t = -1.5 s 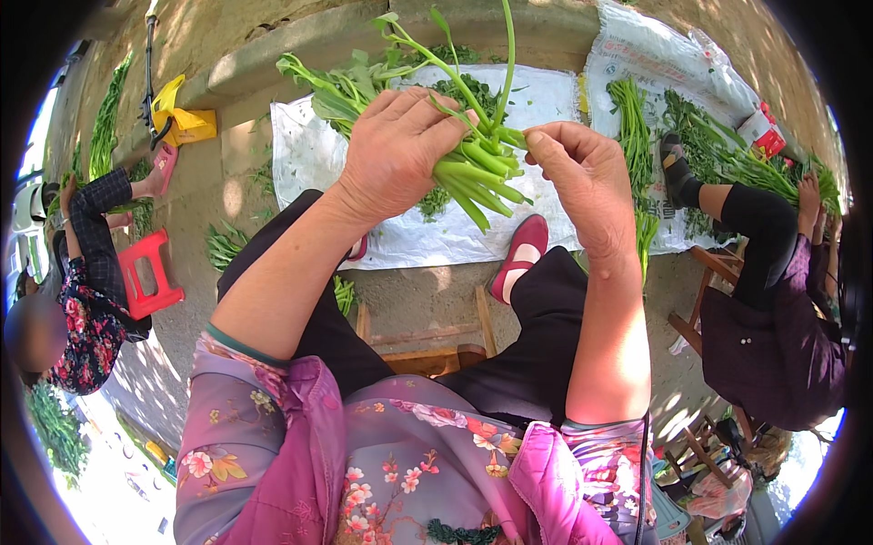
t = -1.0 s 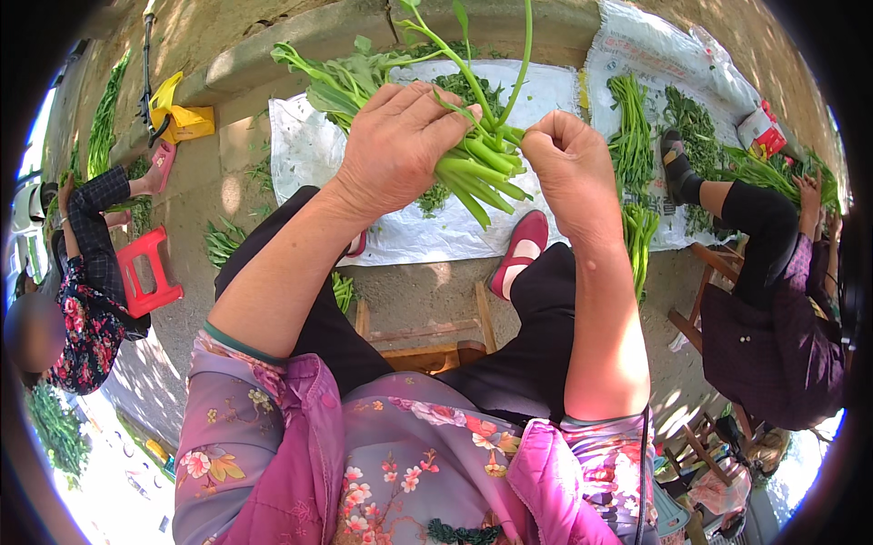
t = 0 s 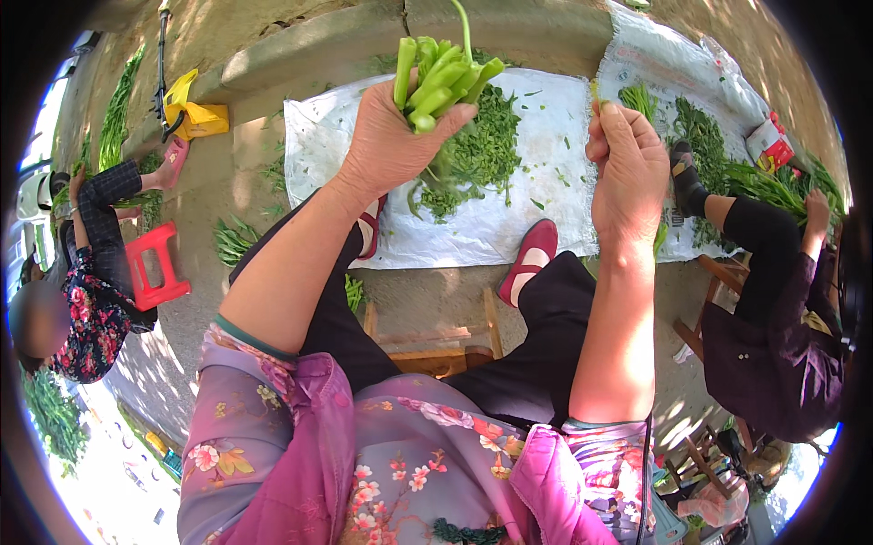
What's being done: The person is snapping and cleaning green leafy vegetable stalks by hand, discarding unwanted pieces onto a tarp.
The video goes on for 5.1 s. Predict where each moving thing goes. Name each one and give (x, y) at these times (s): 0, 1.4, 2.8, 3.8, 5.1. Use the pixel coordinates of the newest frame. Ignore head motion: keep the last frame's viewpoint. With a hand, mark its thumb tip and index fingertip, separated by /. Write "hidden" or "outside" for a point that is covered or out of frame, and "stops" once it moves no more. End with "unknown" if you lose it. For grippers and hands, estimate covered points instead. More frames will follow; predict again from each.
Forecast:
bunch of green leafy vegetable stalks: (439, 98) (443, 124) (460, 126) (446, 132) (447, 132)
left hand: (470, 114)/(464, 91) (471, 146)/(478, 124) (504, 128)/(489, 108) (474, 157)/(486, 128) (473, 142)/(489, 117)
right hand: (608, 106)/(597, 113) (531, 148)/(525, 160) (498, 155)/(502, 139) (547, 147)/(541, 137) (536, 144)/(541, 148)

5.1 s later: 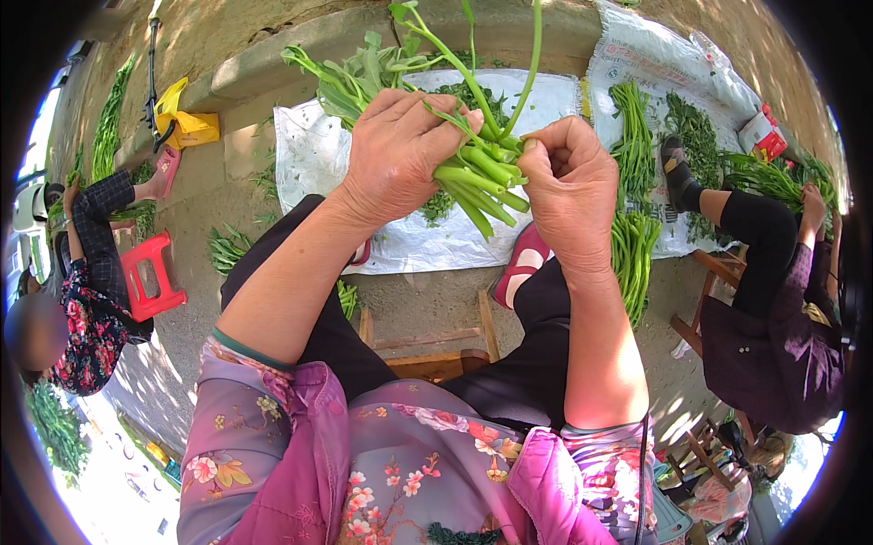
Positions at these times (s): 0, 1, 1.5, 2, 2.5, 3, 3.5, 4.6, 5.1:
bunch of green leafy vegetable stalks: (434, 136) (425, 129) (430, 137) (454, 137) (449, 131) (439, 138) (428, 141) (425, 154) (426, 110)
left hand: (461, 146)/(476, 120) (452, 145)/(462, 116) (455, 156)/(470, 126) (478, 173)/(473, 149) (477, 169)/(472, 145) (457, 153)/(458, 122) (457, 154)/(470, 126) (454, 176)/(472, 146) (449, 141)/(443, 120)
right hand: (525, 146)/(530, 150) (539, 139)/(542, 119) (525, 154)/(529, 147) (532, 148)/(538, 142) (567, 123)/(564, 118) (519, 149)/(511, 150) (524, 152)/(500, 162) (518, 190)/(519, 203) (603, 128)/(577, 133)

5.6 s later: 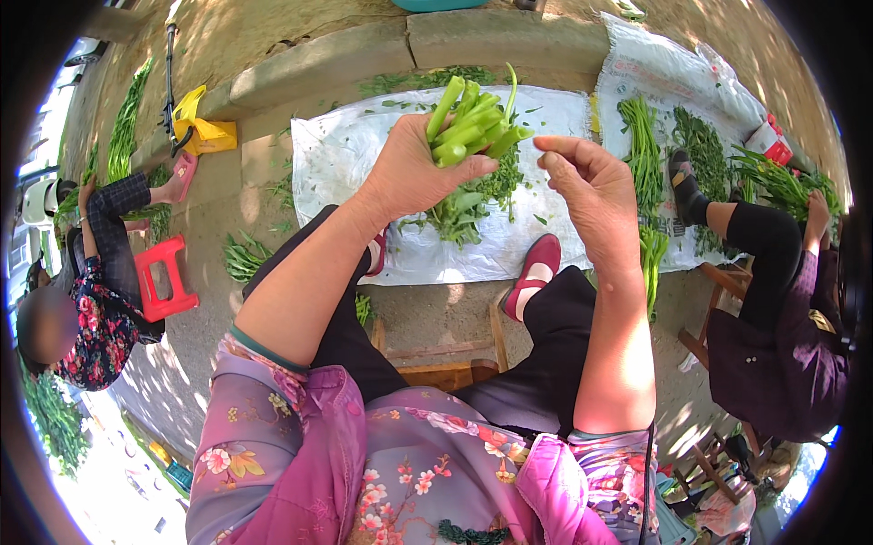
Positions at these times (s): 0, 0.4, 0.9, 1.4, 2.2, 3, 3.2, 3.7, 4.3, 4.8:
bunch of green leafy vegetable stalks: (467, 143) (473, 154) (459, 168) (461, 176) (458, 173) (468, 161) (471, 161) (468, 170) (441, 153) (438, 154)
left hand: (491, 167)/(486, 145) (477, 175)/(485, 156) (473, 185)/(483, 160) (471, 198)/(487, 170) (461, 197)/(471, 172) (487, 189)/(483, 168) (488, 190)/(486, 168) (477, 200)/(478, 176) (452, 188)/(455, 163) (469, 185)/(469, 159)
right hand: (547, 158)/(540, 142) (529, 162)/(521, 163) (529, 173)/(522, 180) (530, 193)/(533, 201) (555, 227)/(555, 236) (533, 177)/(527, 170) (531, 176)/(528, 178) (529, 195)/(535, 196) (547, 187)/(557, 186) (546, 164)/(539, 148)

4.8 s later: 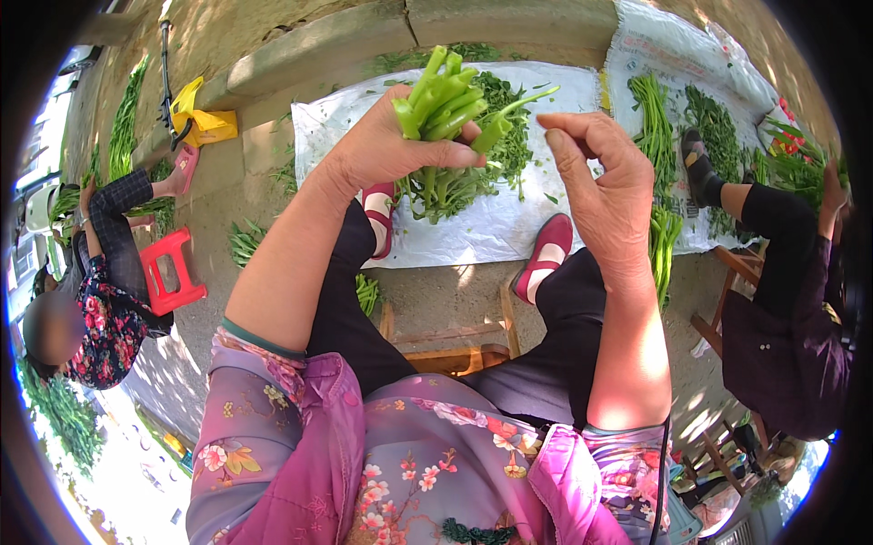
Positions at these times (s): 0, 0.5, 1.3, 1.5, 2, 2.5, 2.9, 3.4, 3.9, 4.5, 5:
bunch of green leafy vegetable stalks: (441, 129) (454, 143) (443, 162) (430, 163) (426, 152) (437, 170) (428, 183) (434, 182) stops
left hand: (474, 161)/(474, 134) (482, 186)/(488, 155) (459, 203)/(473, 175) (451, 216)/(461, 183) (451, 202)/(461, 168) (477, 192)/(479, 177) (477, 208)/(471, 195) (480, 208)/(470, 196) (476, 204)/(474, 187) (474, 199)/(475, 181) (479, 205)/(473, 194)
right hand: (558, 138)/(550, 121) (529, 159)/(529, 146) (521, 182)/(523, 176) (517, 190)/(519, 186) (585, 155)/(573, 134) (536, 186)/(521, 163) (526, 208)/(509, 184) (518, 207)/(511, 191) (541, 170)/(543, 156) (553, 177)/(539, 159) (521, 195)/(523, 190)

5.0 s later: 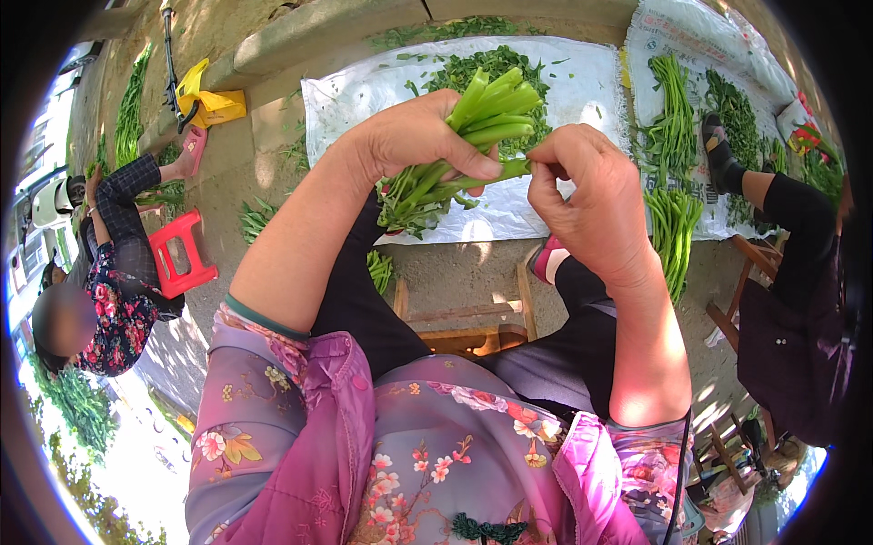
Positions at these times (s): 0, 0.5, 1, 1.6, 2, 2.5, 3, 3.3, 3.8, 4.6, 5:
bunch of green leafy vegetable stalks: (457, 147) (461, 146) (407, 90) (451, 50) (448, 58) (399, 28) (492, 51) (513, 58) (498, 57) (423, 58) (427, 69)
left hand: (501, 176)/(493, 166) (498, 175)/(495, 162) (421, 79)/(435, 60) (481, 11)/(473, 4) (483, 8)/(476, 7) outside (526, 18)/(516, 4) (551, 46)/(547, 15) (533, 47)/(533, 14) (462, 74)/(474, 26) (454, 84)/(479, 54)
right hand: (545, 167)/(548, 162) (543, 161)/(540, 164) (657, 85)/(645, 88) (517, 72)/(520, 50) (588, 44)/(571, 36) (728, 83)/(705, 65) (621, 31)/(615, 27) (568, 26)/(579, 26) (543, 28)/(533, 38) (534, 33)/(518, 41) (542, 64)/(526, 77)

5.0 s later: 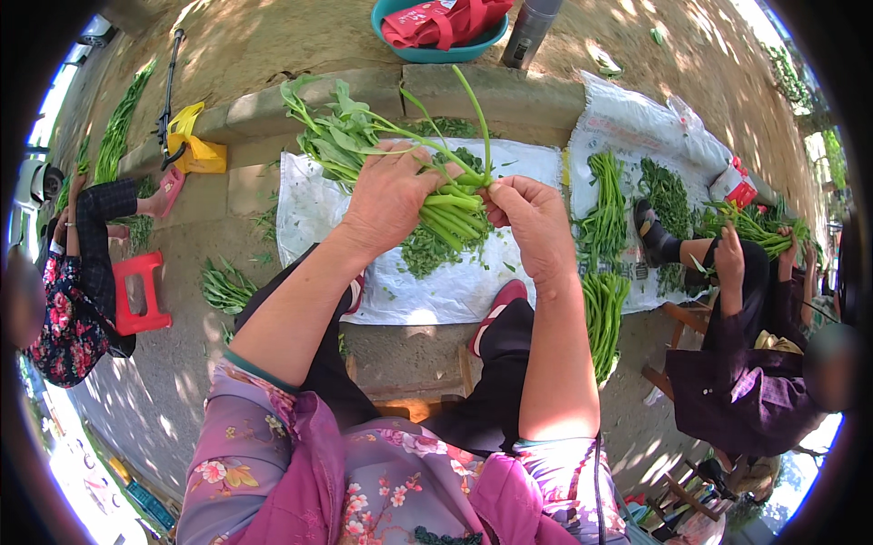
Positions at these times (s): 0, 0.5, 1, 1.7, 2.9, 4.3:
bunch of green leafy vegetable stalks: (406, 180) (411, 184) (426, 198) (400, 199) (403, 218) (421, 208)
left hand: (425, 193)/(448, 171) (431, 199)/(455, 179) (429, 223)/(443, 202) (421, 228)/(443, 196) (407, 251)/(439, 221) (426, 230)/(444, 207)
right hand: (495, 185)/(482, 195) (496, 198)/(488, 203) (492, 199)/(493, 203) (517, 180)/(512, 177) (481, 223)/(490, 224) (494, 212)/(492, 218)

